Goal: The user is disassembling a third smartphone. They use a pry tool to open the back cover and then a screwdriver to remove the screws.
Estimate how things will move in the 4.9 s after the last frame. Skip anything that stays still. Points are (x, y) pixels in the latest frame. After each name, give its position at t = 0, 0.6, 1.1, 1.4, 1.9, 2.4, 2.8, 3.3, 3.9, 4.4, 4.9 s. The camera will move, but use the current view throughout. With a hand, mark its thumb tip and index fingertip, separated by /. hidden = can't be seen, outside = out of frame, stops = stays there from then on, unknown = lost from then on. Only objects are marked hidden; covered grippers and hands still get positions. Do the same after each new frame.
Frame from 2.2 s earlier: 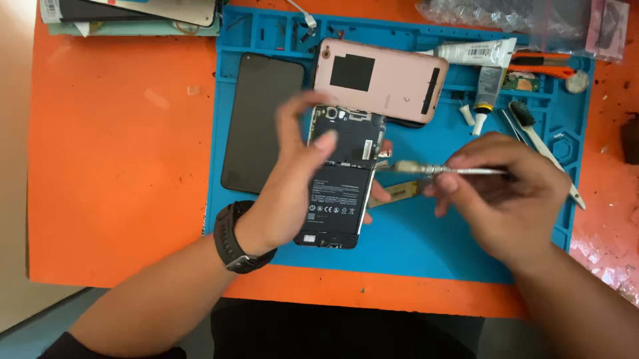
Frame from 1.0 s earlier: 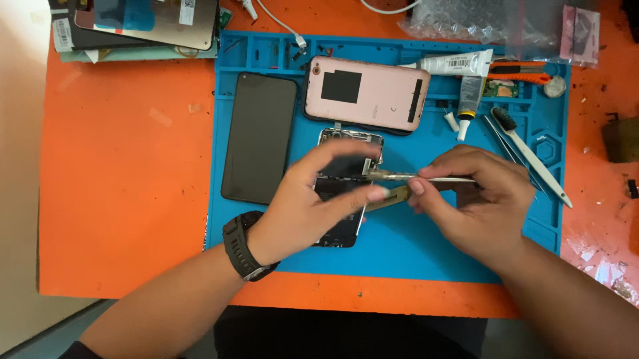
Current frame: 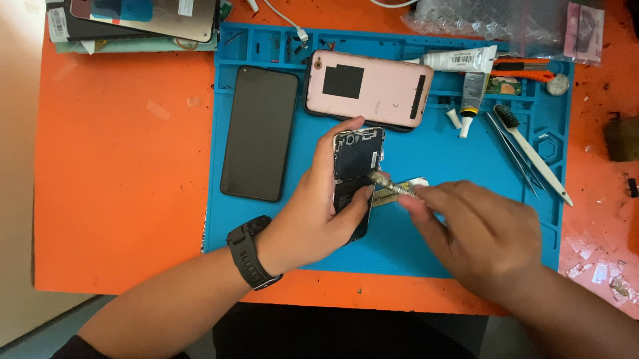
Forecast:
opened smartphone with exposed battery: (354, 182) (355, 184) (356, 181) (352, 180) (342, 180) (347, 182) (351, 185) stops
silver precision screwdriver: (414, 197) (415, 199) (423, 189) (424, 183) (438, 163) (427, 170) (444, 171) (433, 187) (435, 183) (440, 182) (439, 178)
left hand: (373, 192)/(364, 122) (375, 191)/(365, 123) (372, 187)/(364, 120) (368, 185)/(347, 120) (369, 168)/(371, 164) (377, 188)/(376, 129) (370, 181)/(360, 127) (372, 180)/(362, 131) (374, 182)/(362, 130) (377, 182)/(366, 128) (374, 179)/(365, 125)
right hand: (402, 207)/(414, 191) (422, 205)/(415, 182) (415, 196)/(418, 172) (417, 186)/(428, 185) (427, 163)/(432, 159) (419, 176)/(424, 165) (428, 169)/(452, 171) (414, 192)/(427, 193) (423, 193)/(441, 182) (443, 188)/(442, 165) (429, 189)/(437, 166)

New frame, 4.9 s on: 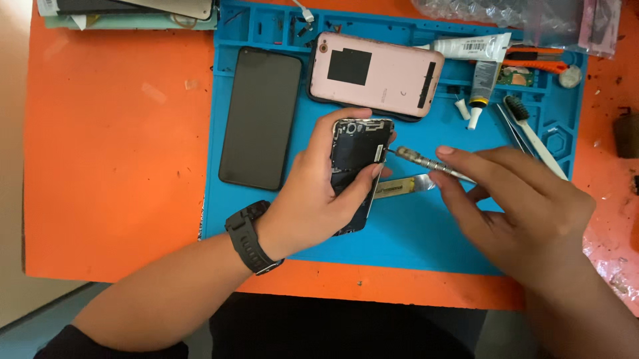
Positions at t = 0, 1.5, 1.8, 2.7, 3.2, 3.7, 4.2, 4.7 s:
silver precision screwdriver: (444, 170) (441, 158) (448, 155) (454, 168) (455, 173) (458, 164) (452, 166) (464, 151)
left hand: (378, 169)/(370, 113) (383, 180)/(383, 106) (382, 176)/(377, 101) (383, 182)/(372, 117) (388, 181)/(377, 118) (384, 177)/(372, 114) (383, 176)/(369, 112) (382, 170)/(376, 143)
right hand: (434, 181)/(443, 157) (431, 162)/(434, 152) (444, 151)/(446, 148) (431, 176)/(455, 176) (431, 184)/(460, 159) (454, 179)/(467, 142) (445, 175)/(452, 154) (464, 145)/(461, 146)

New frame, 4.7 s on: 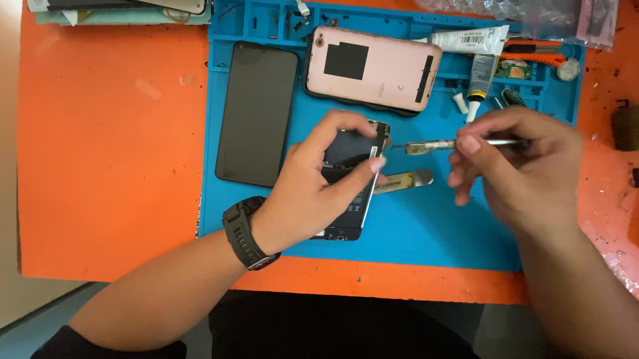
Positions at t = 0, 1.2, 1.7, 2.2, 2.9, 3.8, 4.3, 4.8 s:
opened smartphone with exposed battery: (350, 181) (360, 184) stops
silver precision screwdriver: (461, 145) (439, 164) (435, 172) (431, 167) (439, 175) (438, 166) (459, 141) (444, 151)
left hand: (379, 165)/(373, 137) (376, 166)/(377, 121) (377, 166)/(378, 120) (371, 162)/(373, 119) (376, 167)/(379, 121) (377, 164)/(377, 117) (383, 164)/(375, 138) (380, 165)/(385, 147)
right hand: (461, 138)/(458, 139) (421, 162)/(445, 165) (415, 178)/(435, 182) (400, 186)/(436, 146) (430, 206)/(442, 150) (422, 183)/(433, 160) (453, 136)/(459, 135) (435, 149)/(441, 144)

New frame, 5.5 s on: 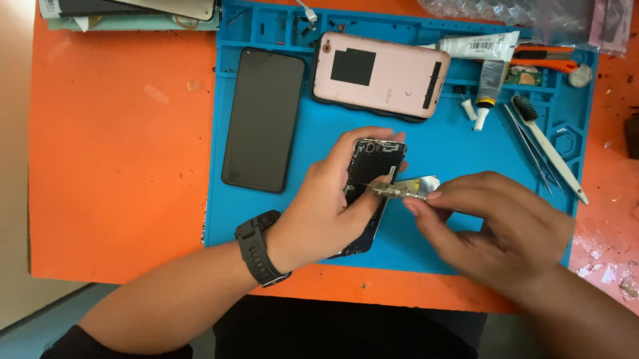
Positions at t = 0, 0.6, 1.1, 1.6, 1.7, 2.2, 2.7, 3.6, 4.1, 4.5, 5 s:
silver precision screwdriver: (424, 197) (413, 204) (404, 193) (413, 197) (405, 195) (436, 183) (449, 146) (441, 155) (474, 149) (457, 184) (420, 205)
left hand: (391, 185)/(394, 136) (385, 185)/(384, 133) (381, 183)/(383, 133) (382, 183)/(384, 125) (383, 181)/(383, 123) (387, 178)/(383, 120) (381, 162)/(377, 145) (392, 167)/(398, 152) (387, 178)/(367, 146) (373, 209)/(373, 143) (375, 198)/(370, 142)
right hand: (410, 202)/(430, 198) (385, 227)/(420, 192) (403, 215)/(402, 170) (402, 230)/(405, 169) (430, 225)/(394, 181) (434, 192)/(435, 177) (448, 142)/(447, 141) (435, 151)/(432, 150) (475, 141)/(472, 141) (462, 178)/(463, 175) (417, 213)/(428, 205)

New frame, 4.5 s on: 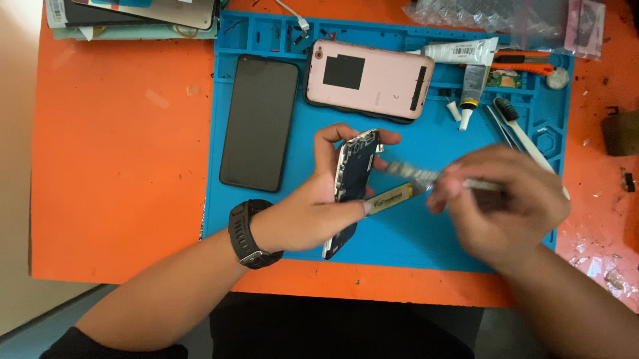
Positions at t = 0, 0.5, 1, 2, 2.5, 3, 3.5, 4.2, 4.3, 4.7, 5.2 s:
silver precision screwdriver: (441, 178) (408, 199) (407, 211) (401, 201) (414, 204) (410, 205) (410, 199) (430, 175) (438, 167) (387, 181) (385, 183)
left hand: (364, 205)/(362, 142) (366, 195)/(360, 141) (372, 196)/(363, 143) (370, 211)/(361, 141) (372, 221)/(372, 138) (375, 211)/(373, 137) (374, 209)/(371, 135) (365, 190)/(368, 127) (363, 184)/(373, 124) (380, 198)/(390, 130) (378, 205)/(373, 141)
right hand: (445, 172)/(447, 170) (405, 207)/(415, 199) (400, 228)/(410, 218) (404, 215)/(406, 202) (405, 227)/(421, 190) (390, 231)/(418, 199) (411, 202)/(412, 189) (428, 179)/(427, 168) (439, 166)/(435, 157) (392, 181)/(381, 172) (392, 182)/(378, 176)

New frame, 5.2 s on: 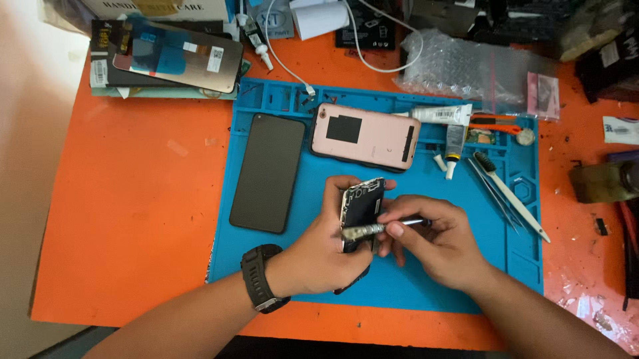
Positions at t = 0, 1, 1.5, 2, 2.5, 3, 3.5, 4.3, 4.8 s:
silver precision screwdriver: (384, 227) (388, 217) (416, 218) (426, 226) (429, 219) (430, 220) (427, 220) (419, 226) (429, 223)
left hand: (380, 248)/(373, 190) (381, 255)/(374, 185) (377, 254)/(372, 182) (371, 254)/(380, 174) (377, 218)/(398, 177) (377, 222)/(394, 181) (376, 224)/(393, 179) stops
right hand: (391, 227)/(378, 221) (391, 221)/(390, 214) (409, 218)/(416, 213) (418, 221)/(432, 222) (424, 216)/(438, 218) (421, 218)/(441, 220) (419, 221)/(442, 225) (422, 240)/(423, 228) (424, 241)/(435, 195)

